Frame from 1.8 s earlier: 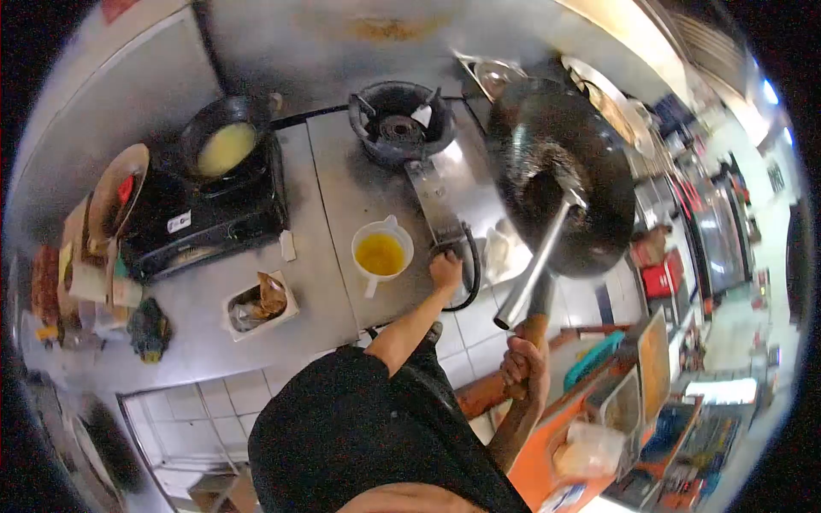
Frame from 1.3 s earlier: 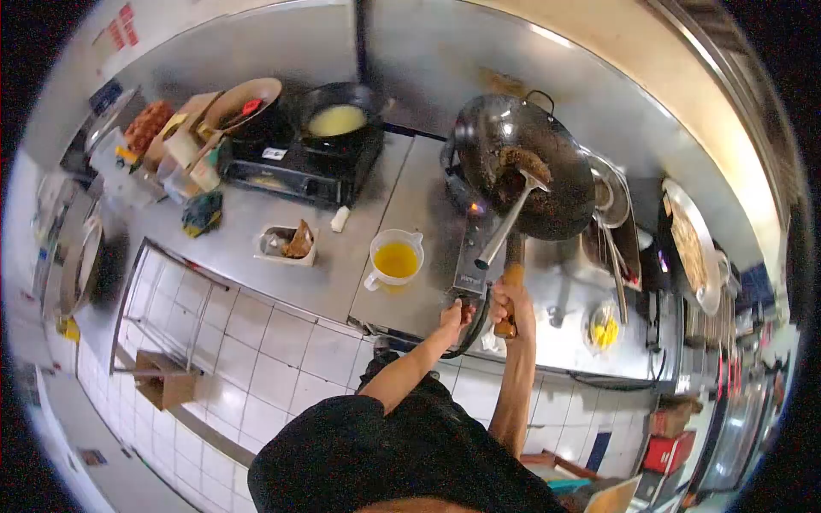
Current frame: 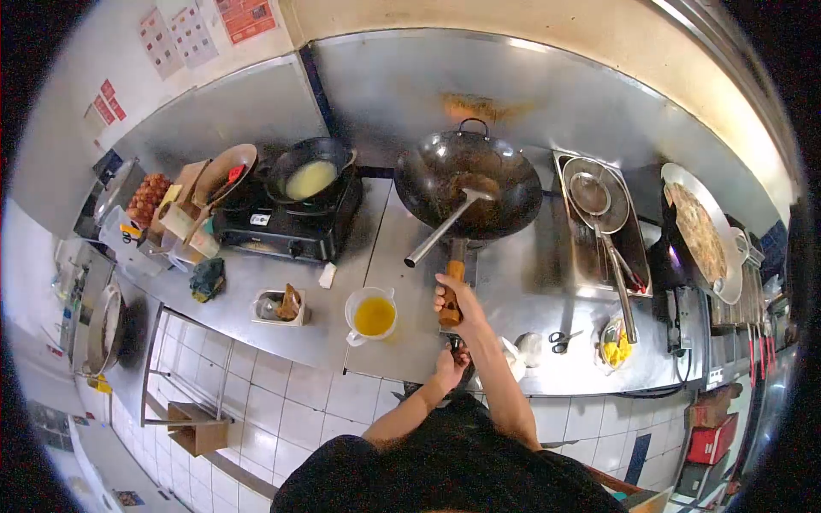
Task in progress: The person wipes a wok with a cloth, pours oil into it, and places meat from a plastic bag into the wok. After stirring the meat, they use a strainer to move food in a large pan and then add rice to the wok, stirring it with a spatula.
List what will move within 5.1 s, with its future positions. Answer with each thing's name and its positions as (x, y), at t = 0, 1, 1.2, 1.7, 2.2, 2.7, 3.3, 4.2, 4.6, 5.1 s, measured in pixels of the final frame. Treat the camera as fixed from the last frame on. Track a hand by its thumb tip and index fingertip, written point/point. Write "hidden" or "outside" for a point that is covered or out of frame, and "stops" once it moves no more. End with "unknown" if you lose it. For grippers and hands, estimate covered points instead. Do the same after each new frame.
long metal spatula: (448, 223) (449, 215) (454, 202) (444, 209) (444, 220) (458, 239) (458, 239) (458, 239) (442, 235) (439, 223)
plastic oil jug: (372, 315) (372, 315) (372, 315) (372, 315) (372, 315) (372, 315) (343, 326) (219, 288) (219, 276) (227, 280)
left hand: (447, 344)/(457, 346) (417, 238)/(424, 222) (420, 228)/(427, 214) (418, 222)/(425, 210) (418, 235)/(425, 220) (343, 285)/(336, 279) (319, 334)/(318, 320) (198, 289)/(203, 293) (211, 270)/(207, 264) (420, 256)/(412, 240)
right hand: (438, 277)/(445, 281) (431, 292)/(423, 292) (416, 286)/(409, 283) (413, 293)/(411, 292) (415, 287)/(412, 290) (434, 292)/(423, 295) (433, 353)/(429, 354) (492, 293)/(492, 291) (424, 277)/(443, 274) (448, 351)/(446, 354)

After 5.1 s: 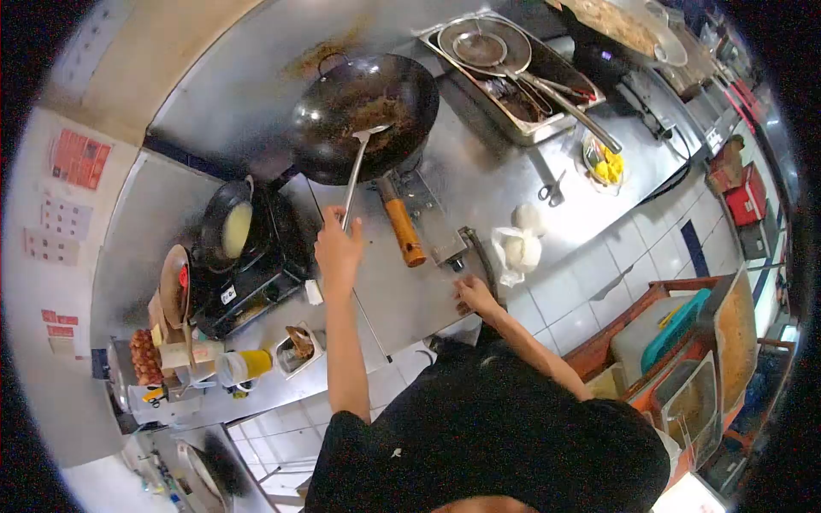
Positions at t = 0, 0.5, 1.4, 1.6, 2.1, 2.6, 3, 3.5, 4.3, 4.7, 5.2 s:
long metal spatula: (354, 177) (367, 153) (331, 180) (332, 161) (359, 167) (339, 170) (347, 173) (349, 178) (308, 187) (295, 196) (321, 184)
open white plastic bag: (516, 253) (516, 253) (516, 253) (516, 253) (506, 247) (501, 255) (512, 255) (525, 244) (350, 99) (343, 88) (350, 67)
portion of white rice: (521, 253) (521, 253) (521, 253) (521, 253) (510, 250) (505, 255) (514, 256) (524, 251) (355, 111) (346, 129) (355, 121)
left hand: (357, 220)/(340, 212) (368, 192)/(357, 173) (309, 213)/(310, 195) (322, 202)/(320, 184) (343, 203)/(338, 184) (332, 199)/(328, 179) (339, 210)/(335, 193) (336, 221)/(333, 202) (309, 219)/(303, 204) (297, 231)/(294, 218) (321, 224)/(315, 208)
right hand: (455, 277)/(457, 281) (459, 262)/(446, 277) (466, 264)/(462, 275) (500, 258)/(499, 265) (515, 243)/(530, 233) (515, 236)/(520, 234) (534, 247)/(535, 252) (552, 245)/(544, 241) (337, 61)/(342, 59) (340, 52)/(341, 49) (368, 35)/(373, 35)

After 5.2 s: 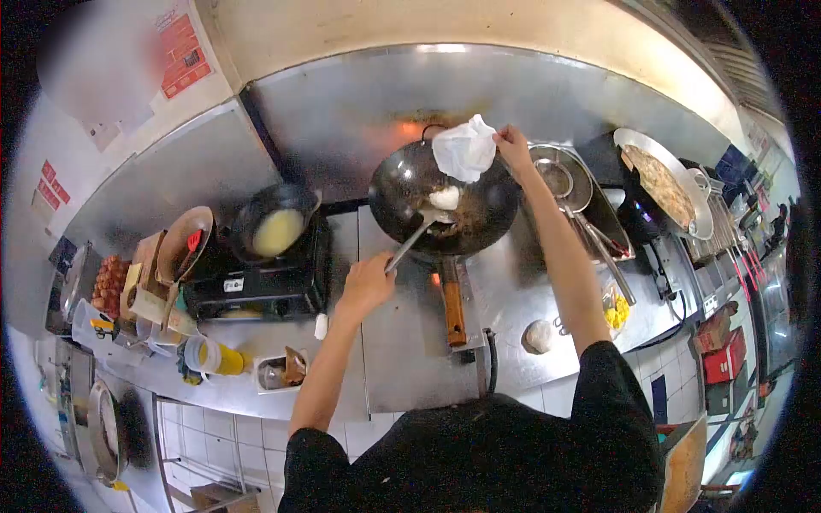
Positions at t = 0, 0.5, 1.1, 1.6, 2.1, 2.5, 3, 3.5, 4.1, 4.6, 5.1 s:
long metal spatula: (409, 241) (409, 255) (428, 202) (475, 198) (471, 213) (468, 215) (462, 209) (451, 217) (473, 212) (457, 232) (465, 227)
open white plastic bag: (463, 150) (491, 126) (542, 290) (543, 283) stops
portion of white rice: (444, 199) (444, 199) (480, 199) (485, 208) (487, 206) (488, 203) (483, 200) (483, 201) (486, 211) (476, 212) (470, 211)
left hand: (391, 274)/(389, 258) (403, 216)/(392, 213) (398, 236)/(406, 212) (449, 214)/(443, 209) (440, 228)/(441, 217) (434, 233)/(441, 217) (432, 226)/(439, 210) (423, 237)/(427, 221) (446, 233)/(449, 219) (434, 257)/(435, 241) (446, 253)/(439, 242)
right hand: (493, 133)/(496, 136) (520, 105)/(517, 107) (584, 300)/(579, 296) (546, 301)/(542, 299) (437, 297)/(439, 304) (464, 294)/(466, 303) (461, 293)/(465, 304) (471, 296)/(475, 303) (465, 297)/(470, 302) (456, 300)/(462, 306) (449, 297)/(454, 302)

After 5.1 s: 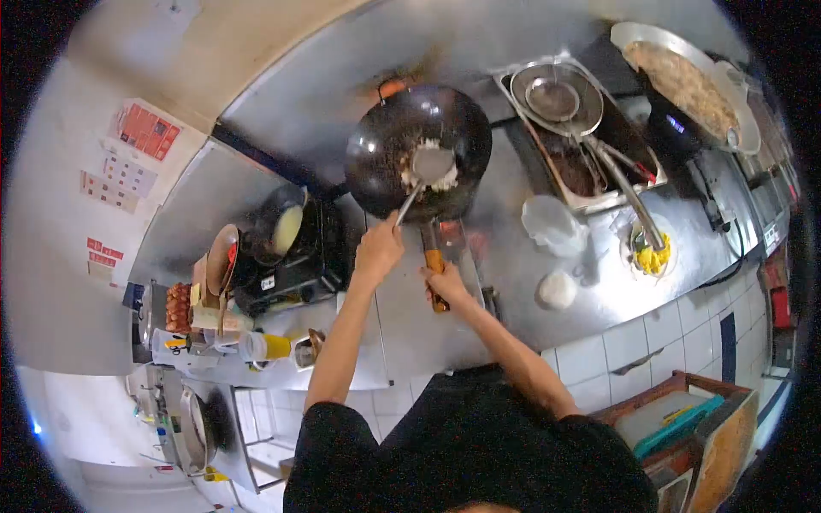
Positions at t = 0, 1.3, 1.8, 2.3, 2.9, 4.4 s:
black wok with wooden handle: (418, 153) (420, 156) (416, 156) (401, 158) (405, 160) (421, 163)
long metal spatula: (412, 196) (390, 214) (368, 181) (367, 143) (350, 179) (376, 199)
portion of white rice: (431, 171) (424, 164) (427, 160) (434, 138) (411, 176) (435, 166)
left hand: (398, 228)/(395, 216) (375, 232)/(380, 225) (338, 204)/(348, 193) (330, 158)/(341, 144) (305, 189)/(316, 171) (354, 222)/(362, 202)
right hand: (419, 269)/(429, 272) (411, 271)/(417, 276) (418, 271)/(427, 277) (509, 217)/(528, 220) (504, 216)/(513, 229) (482, 319)/(464, 329)

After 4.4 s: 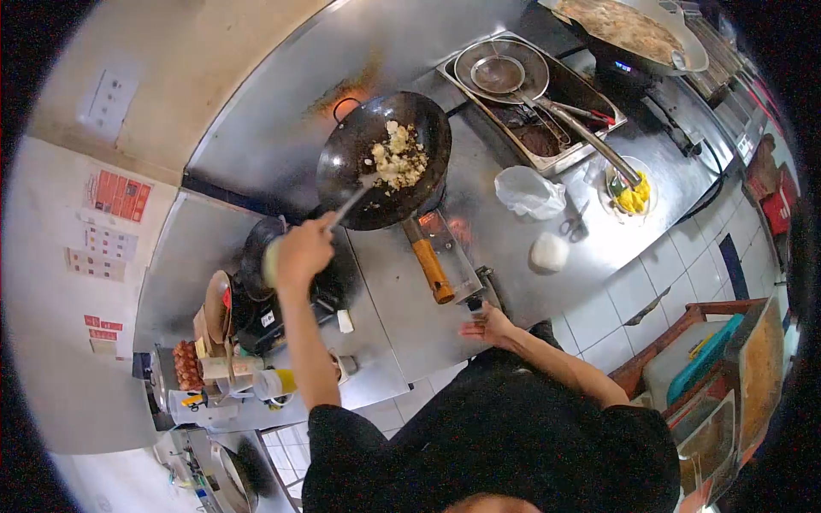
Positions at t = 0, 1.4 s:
long metal spatula: (349, 204) (357, 180)
left hand: (333, 231)/(337, 211) (343, 210)/(348, 190)
right hand: (483, 300)/(468, 314) (398, 275)/(404, 278)

